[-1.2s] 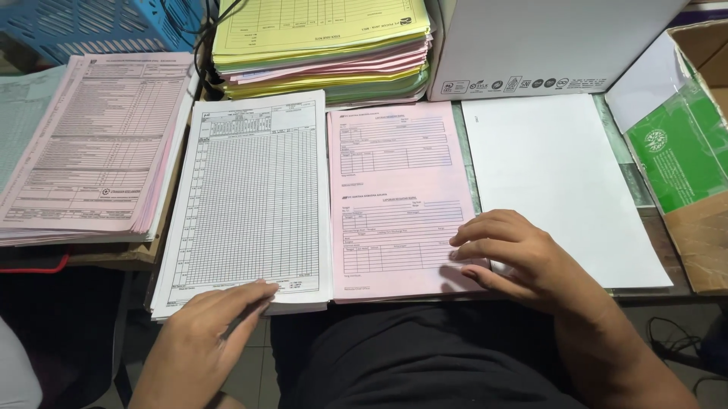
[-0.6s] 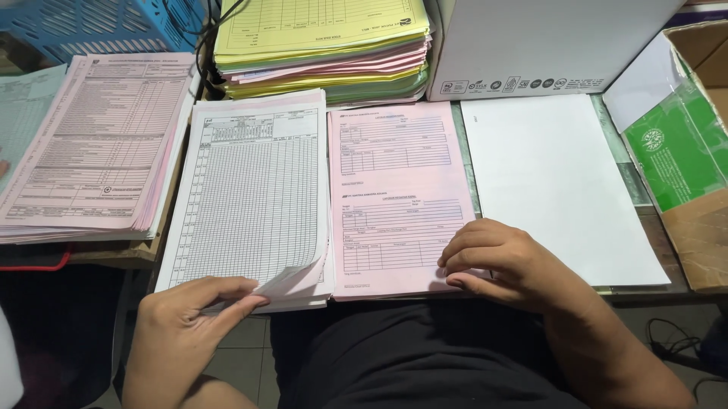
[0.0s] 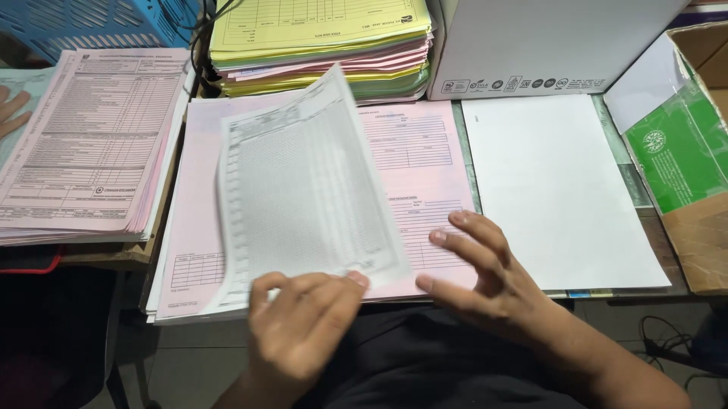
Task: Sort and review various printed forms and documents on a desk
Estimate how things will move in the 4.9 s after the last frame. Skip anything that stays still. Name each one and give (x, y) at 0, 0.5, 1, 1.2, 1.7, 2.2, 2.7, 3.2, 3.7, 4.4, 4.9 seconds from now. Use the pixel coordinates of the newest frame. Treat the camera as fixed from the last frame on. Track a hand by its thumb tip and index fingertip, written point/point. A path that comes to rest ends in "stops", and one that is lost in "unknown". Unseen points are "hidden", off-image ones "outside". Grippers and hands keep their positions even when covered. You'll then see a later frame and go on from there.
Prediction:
white grid form sheet: (301, 199) (532, 164) (554, 182) (555, 187) stops
pink sheet with blue smudge and small table: (207, 204) (207, 204) (207, 204) (207, 204) (207, 204) (207, 204) (207, 204) (207, 204) (207, 204) (242, 205) (317, 175)
left hand: (355, 290)/(363, 282) (435, 305)/(439, 291) (432, 293)/(435, 278) (432, 294)/(433, 279) (432, 294)/(433, 279) (428, 288)/(432, 277) (428, 289)/(429, 278) (428, 288)/(429, 278) (260, 306)/(262, 279) (232, 310)/(237, 296) (320, 314)/(333, 291)
right hand: (435, 289)/(422, 280) (638, 216)/(640, 235) (672, 253)/(652, 232) (676, 254)/(657, 241) (667, 256)/(645, 236) (565, 252)/(567, 211) (530, 242)/(534, 196) (523, 245)/(524, 199) (536, 244)/(530, 197) (536, 255)/(522, 206) (525, 271)/(513, 214)

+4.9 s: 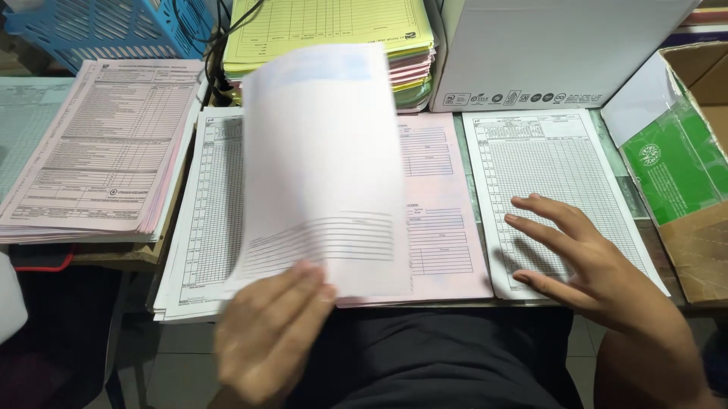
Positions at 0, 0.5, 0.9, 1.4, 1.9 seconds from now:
pink sheet with blue smudge and small table: (322, 176) (434, 214) (416, 209) (407, 199) (405, 204)
left hand: (320, 312)/(334, 291) (419, 285)/(426, 276) (420, 293)/(431, 287) (416, 280)/(426, 272) (440, 298)/(436, 266)
right hand: (521, 278)/(509, 222) (494, 344)/(501, 244) (475, 291)/(466, 266) (472, 265)/(461, 245) (447, 308)/(451, 247)

